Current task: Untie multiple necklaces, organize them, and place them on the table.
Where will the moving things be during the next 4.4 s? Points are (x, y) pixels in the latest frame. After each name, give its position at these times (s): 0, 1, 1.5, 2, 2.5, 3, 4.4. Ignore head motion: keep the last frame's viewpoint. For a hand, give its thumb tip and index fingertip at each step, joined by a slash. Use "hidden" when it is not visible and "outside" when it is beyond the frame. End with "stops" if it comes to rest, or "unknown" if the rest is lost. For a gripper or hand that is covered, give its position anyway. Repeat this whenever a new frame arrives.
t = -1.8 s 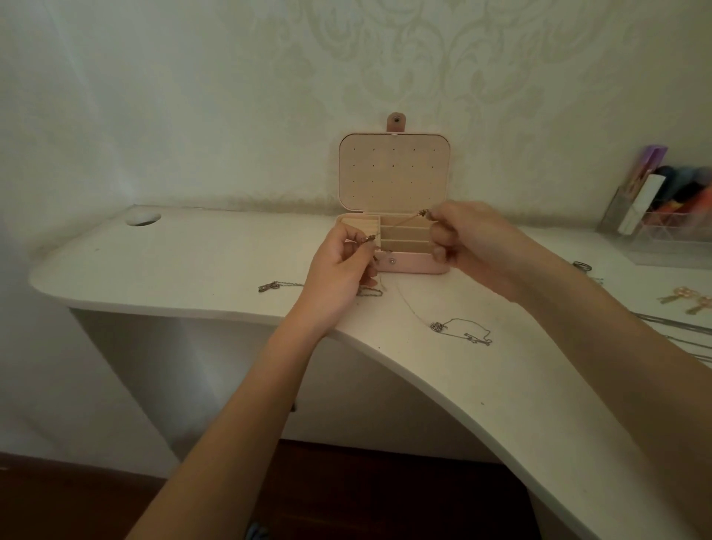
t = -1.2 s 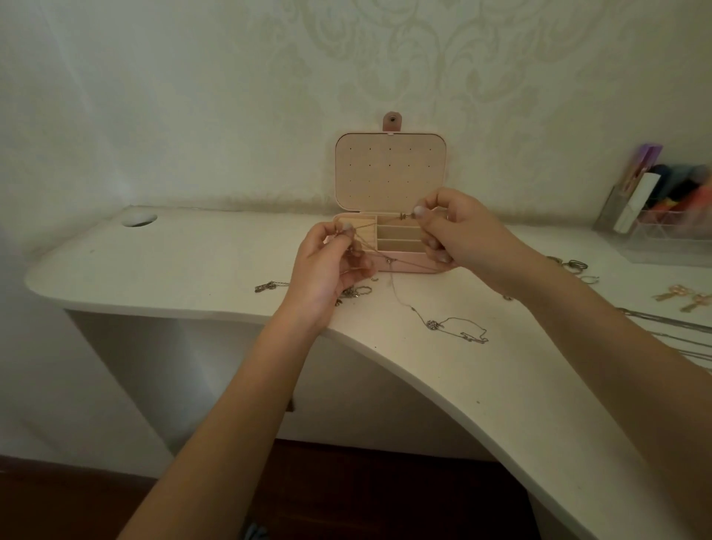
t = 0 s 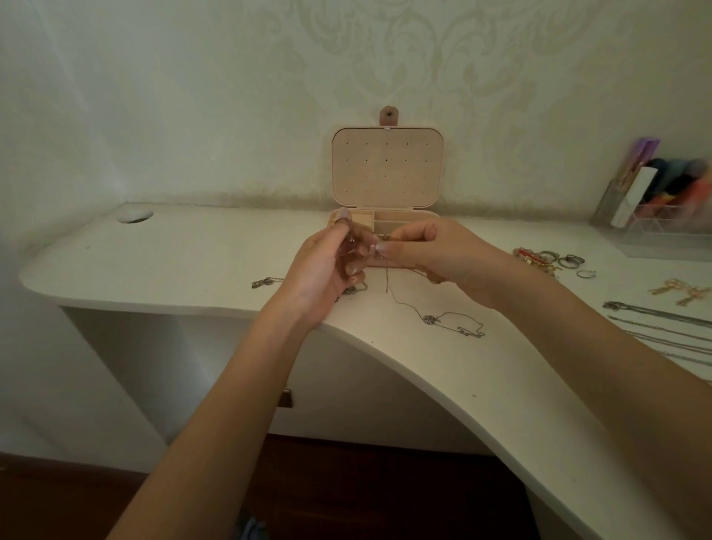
thin silver necklace with round pendant: (425, 318) (426, 317) (425, 316) (425, 316) (425, 314) (428, 316) (425, 301)
left hand: (350, 217)/(374, 243) (364, 227)/(343, 268) (364, 226)/(344, 267) (360, 217)/(346, 267) (364, 223)/(348, 261) (357, 215)/(378, 233) (344, 211)/(366, 198)
right hand: (374, 247)/(385, 259) (406, 219)/(414, 231) (419, 195)/(444, 219) (415, 195)/(422, 230) (419, 251)/(422, 243) (388, 289)/(396, 255) (382, 281)/(393, 259)

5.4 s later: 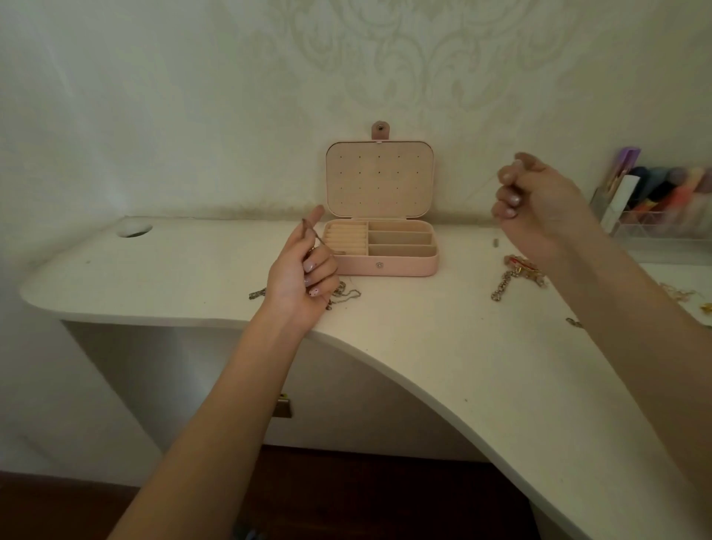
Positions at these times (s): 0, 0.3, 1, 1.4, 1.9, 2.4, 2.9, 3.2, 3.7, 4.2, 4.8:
thin silver necklace with round pendant: (496, 238) (469, 205) (608, 204) (536, 209) (477, 239) (487, 245) (488, 235) (483, 235) (505, 264) (509, 274) (478, 266)
left hand: (315, 229)/(330, 206) (333, 238)/(348, 219) (306, 260)/(317, 232) (366, 239)/(361, 269) (472, 226)/(472, 208) (415, 208)/(422, 214) (483, 239)/(456, 235) (490, 244)/(487, 227) (492, 248)/(512, 248) (509, 275)/(521, 266) (482, 261)/(472, 250)
right hand: (503, 180)/(516, 158) (510, 152)/(512, 136) (659, 107)/(669, 92) (547, 102)/(554, 92) (466, 123)/(461, 120) (469, 140)/(462, 136) (467, 146)/(460, 144) (468, 150)/(462, 148) (464, 158)/(458, 154) (457, 181)/(450, 175) (481, 263)/(491, 260)

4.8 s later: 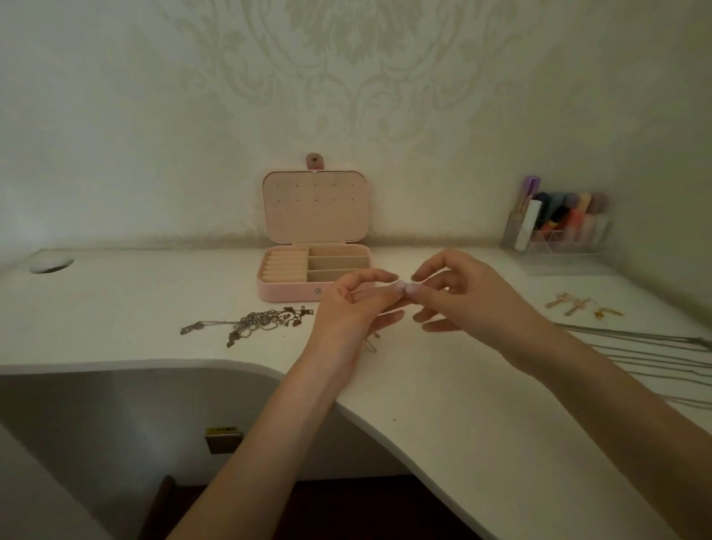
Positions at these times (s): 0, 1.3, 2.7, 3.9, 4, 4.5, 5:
thin silver necklace with round pendant: (403, 289) (432, 312) (433, 316) (424, 320) (436, 334) (446, 338) (431, 337)
left hand: (406, 285)/(397, 276) (420, 298)/(426, 298) (426, 301)/(427, 312) (384, 266)/(412, 298) (379, 272)/(422, 297) (413, 291)/(404, 302) (427, 298)/(425, 295)
right hand: (404, 287)/(415, 283) (440, 290)/(435, 284) (431, 296)/(435, 312) (444, 276)/(444, 296) (442, 277)/(459, 304) (443, 280)/(453, 306) (437, 288)/(440, 312)

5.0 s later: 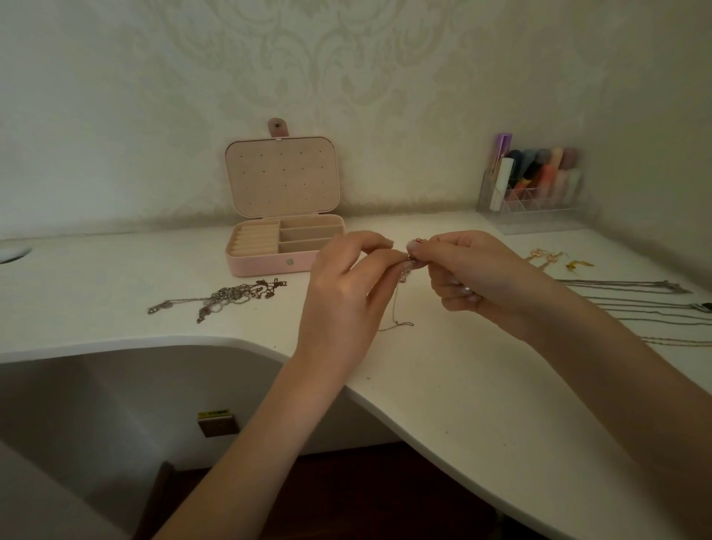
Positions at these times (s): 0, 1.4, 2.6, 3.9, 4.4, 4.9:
thin silver necklace with round pendant: (397, 292) (465, 256) outside (567, 349) stops
long silver necklace with small charm: (176, 302) (176, 302) (176, 302) (176, 302) (175, 301) (186, 283)
tangled bunch of metal necklaces: (239, 294) (239, 294) (239, 294) (239, 294) (215, 306) (228, 294)
left hand: (396, 256)/(393, 254) (447, 252)/(434, 211) (575, 343)/(599, 346) (349, 303)/(348, 248) (158, 302)/(166, 287) (165, 273)/(173, 283)
right hand: (405, 246)/(409, 270) (456, 193)/(461, 211) outside (528, 288)/(521, 299) (238, 295)/(211, 290) (253, 281)/(228, 269)

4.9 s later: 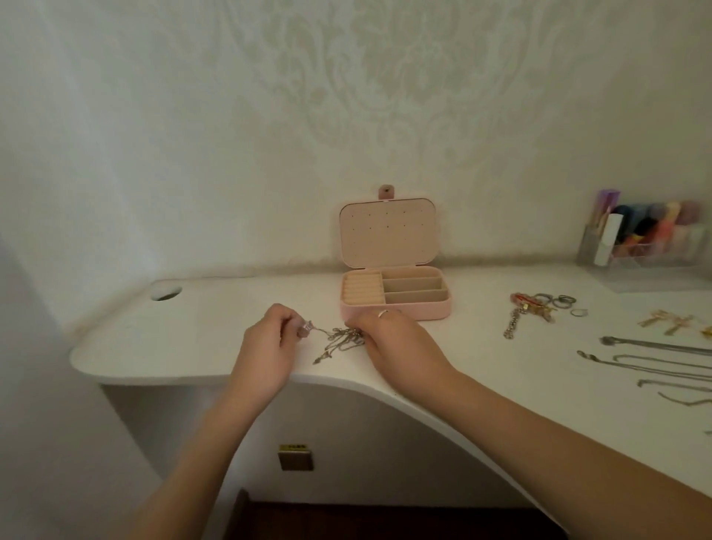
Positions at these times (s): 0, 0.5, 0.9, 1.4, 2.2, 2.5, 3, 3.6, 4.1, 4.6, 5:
long silver necklace with small charm: (315, 328) (373, 311) (372, 317) (380, 307) (441, 231) (476, 225) (448, 240) (525, 255) outside outside outside
tangled bunch of metal necklaces: (343, 338) (369, 336) stops
left hand: (296, 318)/(301, 326) (366, 301)/(365, 297) (363, 306)/(377, 305) (374, 312)/(385, 303) (313, 297)/(329, 295) (310, 299)/(328, 294) (408, 312)/(392, 262) (423, 311)/(443, 315) (609, 388)/(625, 396) outside outside
right hand: (367, 329)/(345, 316) (377, 307)/(371, 297) (371, 310)/(373, 308) (380, 294)/(379, 301) (484, 204)/(474, 209) (496, 203)/(487, 210) (463, 168)/(456, 184) (549, 193)/(549, 206) outside outside outside

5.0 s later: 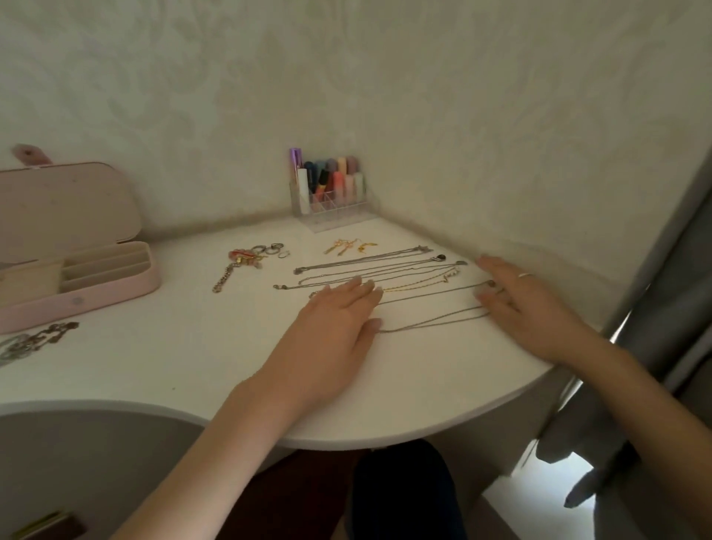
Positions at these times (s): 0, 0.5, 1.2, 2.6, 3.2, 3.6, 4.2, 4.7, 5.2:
long silver necklace with small charm: (436, 320) (418, 303) (309, 322) stops
tangled bunch of metal necklaces: (33, 342) (33, 342) (33, 342) (74, 327) (84, 308) (70, 312) (73, 315) (69, 302) (83, 277)
left hand: (377, 313)/(383, 279) (373, 303)/(366, 272) (166, 322)/(184, 266) outside (84, 277)/(84, 280) (40, 281)/(41, 277) (56, 278)/(49, 275) (48, 274)/(46, 272) (37, 278)/(44, 280)
right hand: (477, 288)/(476, 259) (445, 277)/(450, 255) (278, 265)/(259, 246) (112, 310)/(124, 311) (103, 245)/(105, 240) (121, 267)/(119, 284) (95, 282)/(84, 298) (89, 276)/(76, 283) (136, 231)/(144, 248)

